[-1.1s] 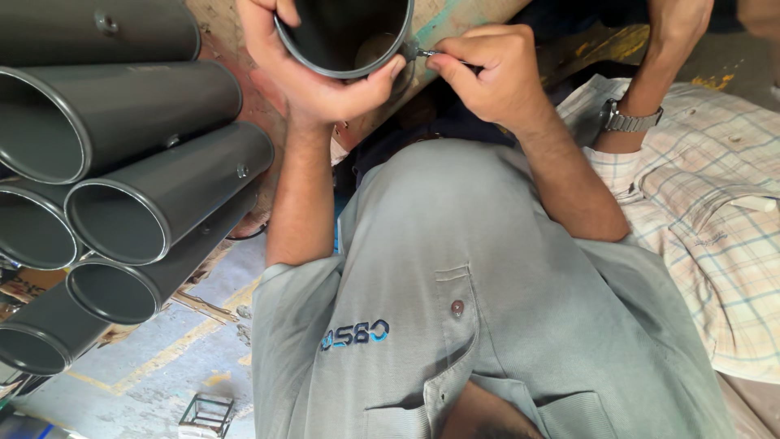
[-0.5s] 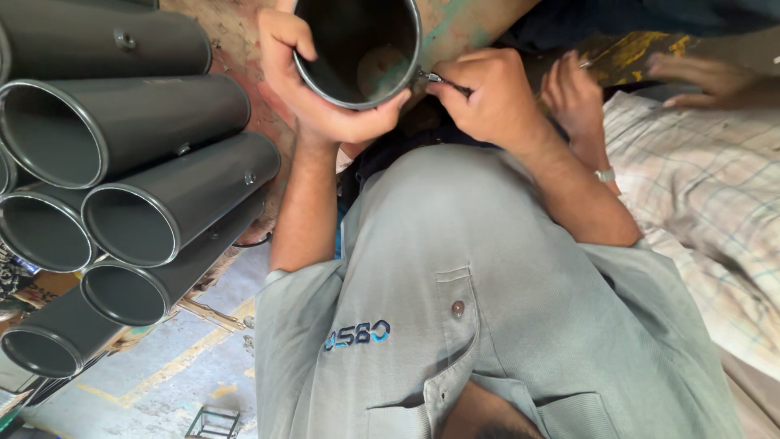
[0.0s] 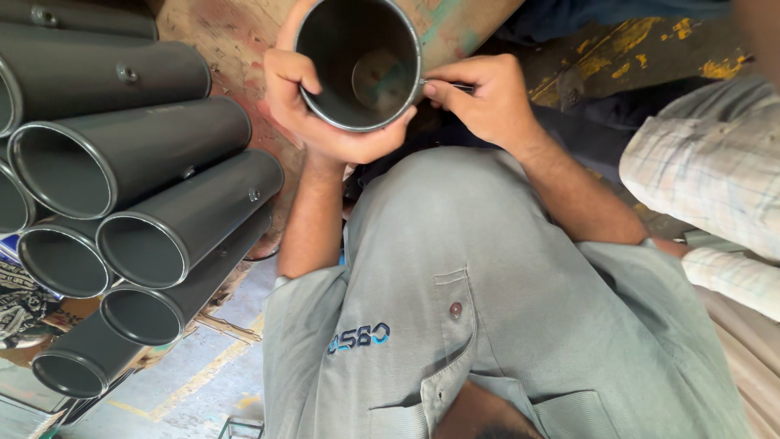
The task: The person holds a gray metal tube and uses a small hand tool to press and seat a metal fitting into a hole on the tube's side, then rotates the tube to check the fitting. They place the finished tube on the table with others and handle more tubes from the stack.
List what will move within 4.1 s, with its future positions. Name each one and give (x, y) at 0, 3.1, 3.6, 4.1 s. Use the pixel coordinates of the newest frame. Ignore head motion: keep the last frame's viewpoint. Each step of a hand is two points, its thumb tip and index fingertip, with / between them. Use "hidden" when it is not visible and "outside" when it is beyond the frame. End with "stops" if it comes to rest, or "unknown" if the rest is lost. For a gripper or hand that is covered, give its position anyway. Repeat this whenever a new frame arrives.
small black and silver hand tool: (451, 85) (502, 66) (419, 35) hidden
right hand: (428, 85)/(423, 74) (500, 78)/(509, 71) (429, 40)/(426, 29) (405, 25)/(411, 35)

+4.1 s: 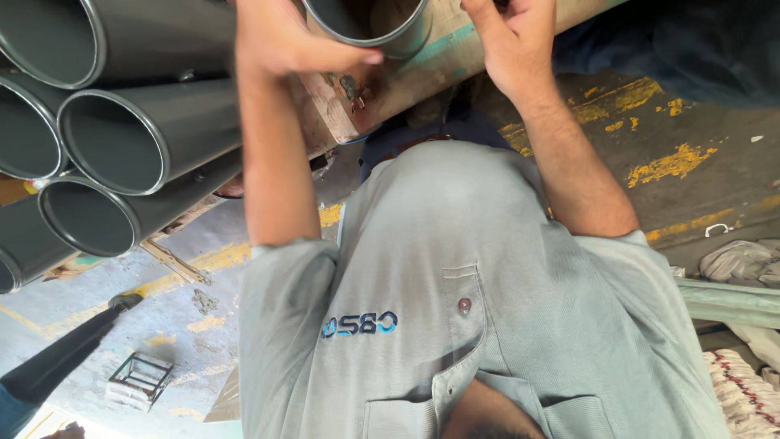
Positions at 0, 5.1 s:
right hand: outside/(469, 6) (453, 21)/(458, 60)

